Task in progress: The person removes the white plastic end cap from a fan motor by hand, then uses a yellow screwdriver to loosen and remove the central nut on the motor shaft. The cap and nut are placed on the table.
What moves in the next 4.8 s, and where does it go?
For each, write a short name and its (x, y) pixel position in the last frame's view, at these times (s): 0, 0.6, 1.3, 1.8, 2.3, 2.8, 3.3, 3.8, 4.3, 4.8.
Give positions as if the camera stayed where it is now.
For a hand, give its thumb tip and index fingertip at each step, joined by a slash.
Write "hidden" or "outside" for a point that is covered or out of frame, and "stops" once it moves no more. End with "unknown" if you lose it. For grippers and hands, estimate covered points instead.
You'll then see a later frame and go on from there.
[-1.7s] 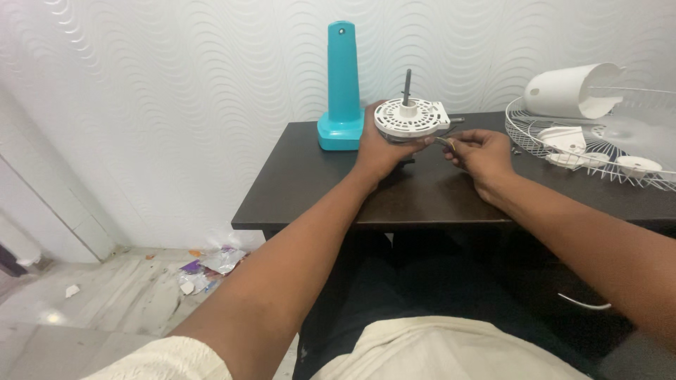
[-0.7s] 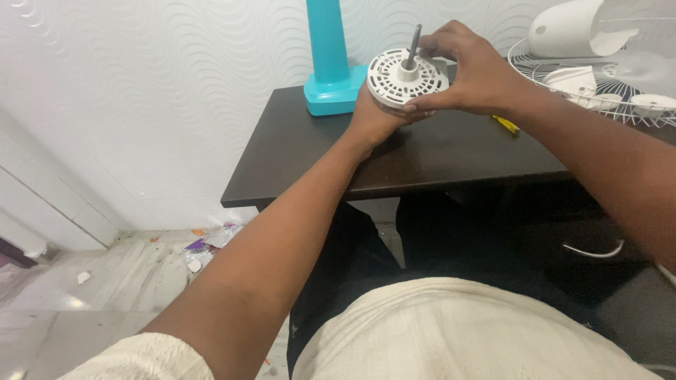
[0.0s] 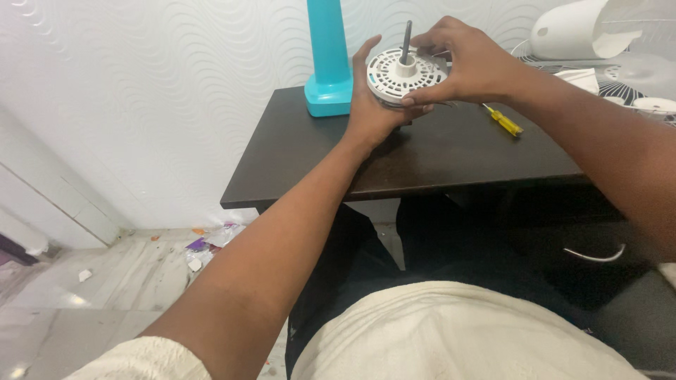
left hand: (431, 110)/(378, 37) (407, 109)/(390, 50) (413, 103)/(386, 53) (409, 105)/(385, 52) (409, 104)/(387, 60) (411, 107)/(389, 55) (412, 103)/(388, 70) stops
right hand: (413, 107)/(419, 42) (411, 106)/(423, 48) (415, 100)/(405, 38) (419, 101)/(410, 40) (417, 104)/(418, 41) (421, 103)/(410, 44) (423, 100)/(409, 42) (435, 45)/(459, 17) (421, 64)/(415, 51) (419, 72)/(410, 60)

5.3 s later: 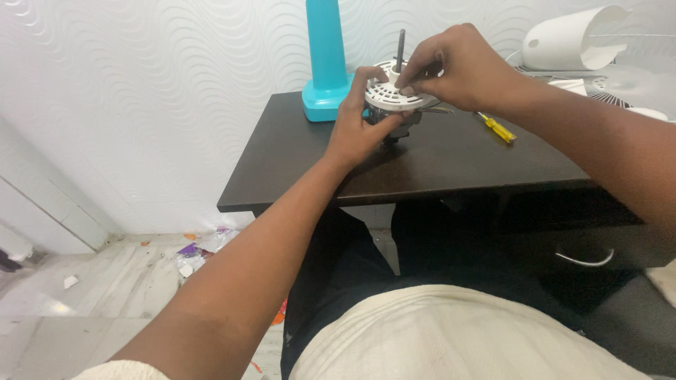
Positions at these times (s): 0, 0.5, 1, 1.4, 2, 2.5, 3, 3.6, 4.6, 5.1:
yellow screwdriver: (496, 127) (496, 127) (496, 127) (496, 127) (496, 127) (496, 127) (496, 127) (496, 127) (496, 127) (496, 108)
right hand: (410, 90)/(403, 82) (412, 93)/(408, 84) (411, 96)/(408, 85) (412, 95)/(408, 83) (413, 92)/(411, 81) (410, 94)/(408, 84) (410, 90)/(411, 79) (412, 91)/(408, 79) (486, 77)/(480, 73) (505, 111)/(508, 103)

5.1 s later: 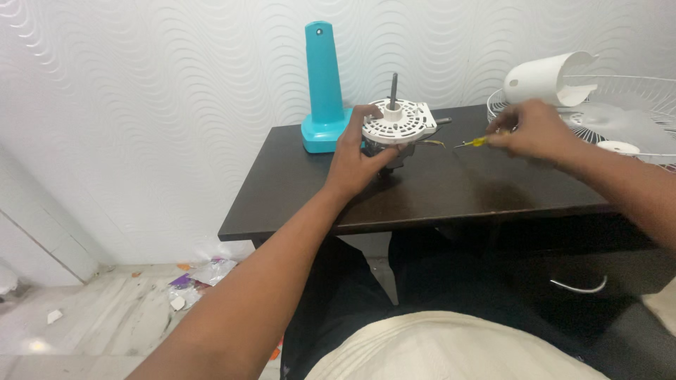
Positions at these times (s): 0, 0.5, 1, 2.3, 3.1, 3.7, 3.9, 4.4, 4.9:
yellow screwdriver: (482, 140) (430, 54) (403, 77) (407, 81) (411, 83) (401, 83) (405, 89) (396, 76) (408, 78)
right hand: (491, 141)/(493, 134) (444, 32)/(442, 23) (404, 57)/(408, 46) (395, 54)/(410, 48) (403, 52)/(443, 51) (403, 58)/(410, 46) (398, 55)/(433, 61) (397, 55)/(389, 42) (387, 54)/(410, 55)

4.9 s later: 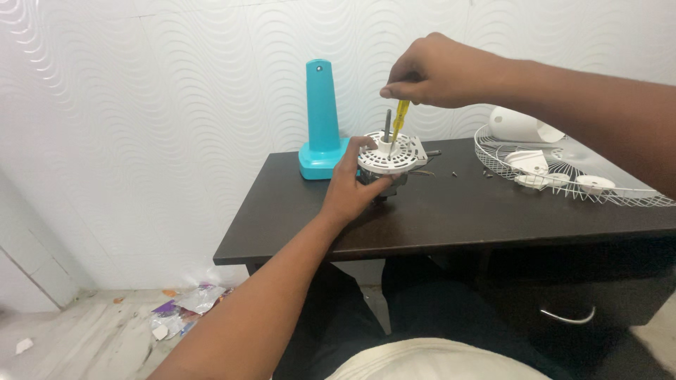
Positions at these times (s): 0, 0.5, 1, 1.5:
right hand: (381, 92)/(402, 93) (400, 88)/(386, 80) (381, 92)/(393, 82) (390, 96)/(419, 91)

